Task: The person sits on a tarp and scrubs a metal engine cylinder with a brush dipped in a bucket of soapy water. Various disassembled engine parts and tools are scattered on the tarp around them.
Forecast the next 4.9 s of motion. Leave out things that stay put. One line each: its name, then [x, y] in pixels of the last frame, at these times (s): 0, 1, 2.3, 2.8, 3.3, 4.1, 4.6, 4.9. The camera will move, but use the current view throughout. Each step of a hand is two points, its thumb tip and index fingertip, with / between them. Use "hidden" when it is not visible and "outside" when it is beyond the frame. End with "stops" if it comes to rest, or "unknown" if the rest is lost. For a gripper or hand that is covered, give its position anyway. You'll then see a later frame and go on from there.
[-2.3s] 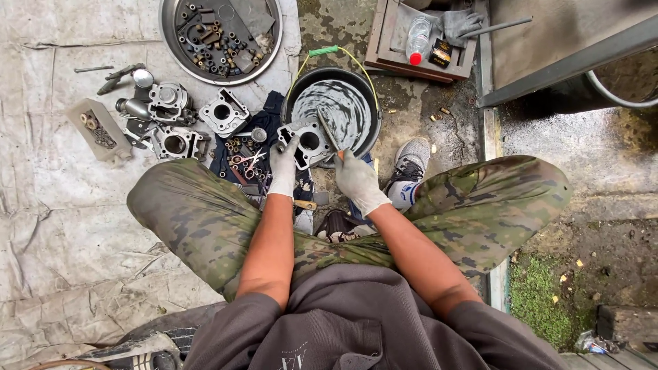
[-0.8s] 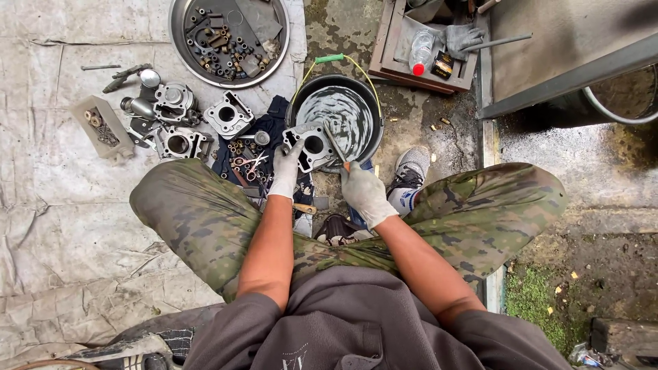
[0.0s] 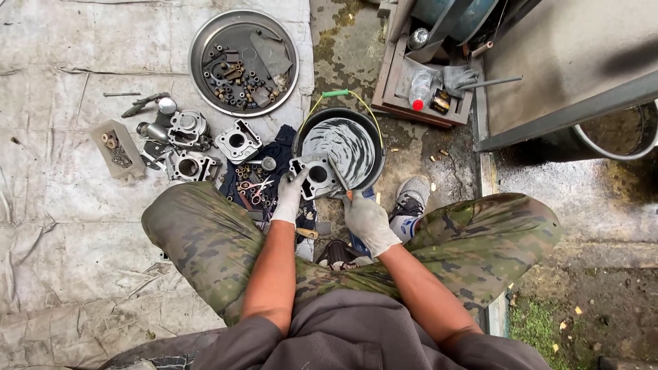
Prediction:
right hand: [344, 199]/[351, 203] [340, 203]/[349, 207] [335, 188]/[342, 197] [338, 203]/[347, 211] [338, 194]/[345, 200] [343, 191]/[350, 199] [349, 182]/[353, 188] [343, 193]/[351, 201]

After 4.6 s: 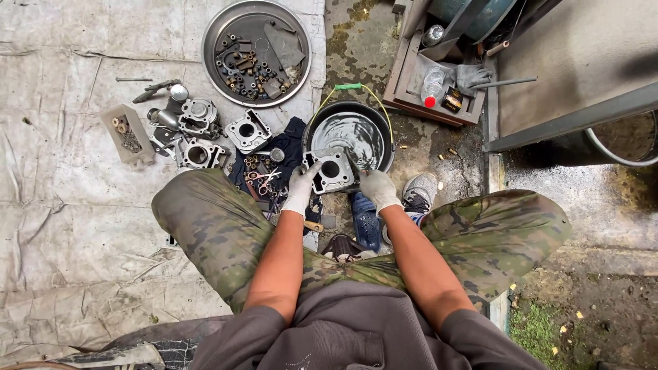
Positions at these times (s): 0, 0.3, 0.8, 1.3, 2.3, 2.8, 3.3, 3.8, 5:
wire brush with orange handle: [355, 168] [355, 170] [355, 168] [351, 156] [347, 162] [346, 160] [343, 158] [341, 153] [359, 161]
right hand: [361, 174]/[364, 181] [357, 182]/[363, 192] [355, 187]/[361, 199] [349, 175]/[354, 184] [347, 184]/[355, 187] [349, 184]/[355, 188] [346, 181]/[354, 185] [340, 180]/[349, 182] [364, 172]/[369, 180]

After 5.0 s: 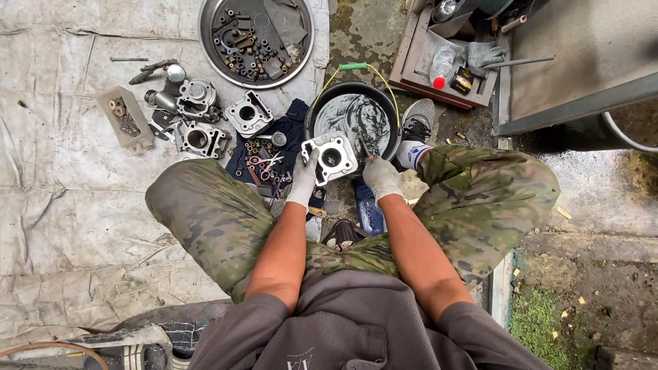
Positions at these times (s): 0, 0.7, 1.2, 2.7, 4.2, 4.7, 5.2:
wire brush with orange handle: [364, 146] [349, 131] [353, 142] [352, 133] [357, 168] [355, 158] [351, 145]
left hand: [317, 150]/[308, 150] [318, 148]/[309, 151] [319, 147]/[309, 150] [312, 139]/[309, 150] [313, 139]/[309, 151] [312, 139]/[309, 150] [306, 141]/[304, 153]
right hand: [369, 157]/[375, 166] [351, 156]/[358, 161] [355, 170]/[361, 173] [352, 159]/[359, 164] [362, 196]/[370, 201] [356, 186]/[363, 189] [353, 170]/[360, 174]

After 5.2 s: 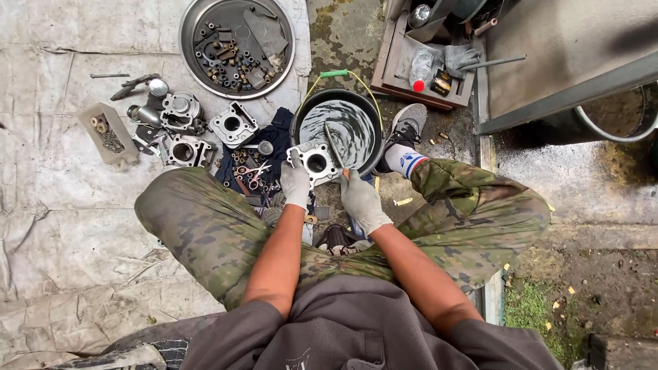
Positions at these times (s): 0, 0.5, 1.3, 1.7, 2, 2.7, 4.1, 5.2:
wire brush with orange handle: [336, 152] [336, 156] [331, 150] [333, 158] [331, 145] [332, 157] [342, 131] [344, 166]
right hand: [340, 177]/[348, 180] [339, 183]/[347, 187] [335, 180]/[343, 185] [336, 186]/[342, 191] [337, 172]/[344, 175] [336, 186]/[343, 187] [342, 155]/[351, 160] [348, 190]/[353, 190]

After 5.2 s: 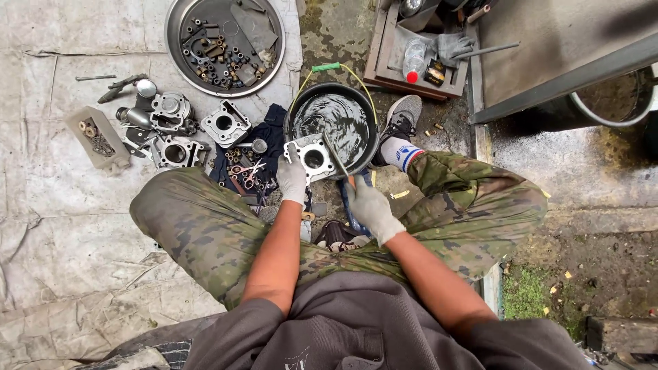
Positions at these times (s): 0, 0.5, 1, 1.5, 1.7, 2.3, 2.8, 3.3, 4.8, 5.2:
wire brush with orange handle: [339, 161] [348, 148] [356, 160] [359, 154] [351, 154] [352, 153] [350, 152] [347, 150] [356, 162] [355, 160]
right hand: [344, 186]/[349, 186] [357, 164]/[363, 164] [369, 172]/[374, 171] [377, 167]/[380, 168] [368, 169]/[370, 172] [368, 168]/[370, 172] [366, 165]/[370, 172] [362, 166]/[366, 166] [371, 177]/[375, 176] [366, 175]/[372, 173]

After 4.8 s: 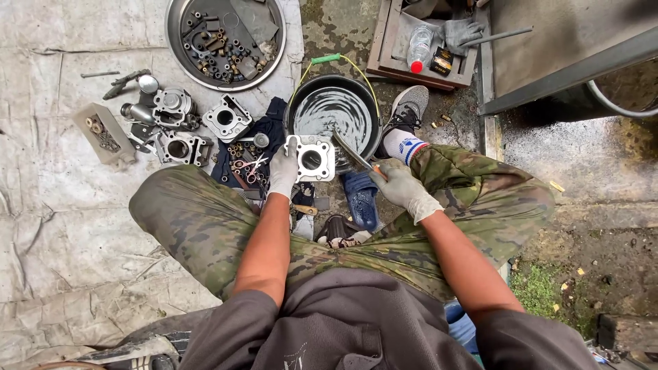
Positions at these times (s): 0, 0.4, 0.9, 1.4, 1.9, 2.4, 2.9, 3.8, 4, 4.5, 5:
wire brush with orange handle: [356, 155] [355, 154] [349, 141] [357, 158] [349, 143] [350, 137] [356, 149] [350, 139] [355, 149] [354, 146] [356, 134]
right hand: [371, 171]/[376, 169] [366, 169]/[374, 166] [360, 160]/[366, 159] [371, 175]/[377, 173] [358, 164]/[366, 160] [359, 152]/[367, 153] [377, 160]/[378, 168] [365, 153]/[370, 159] [373, 160]/[376, 163] [374, 162]/[377, 163] [367, 145]/[372, 150]

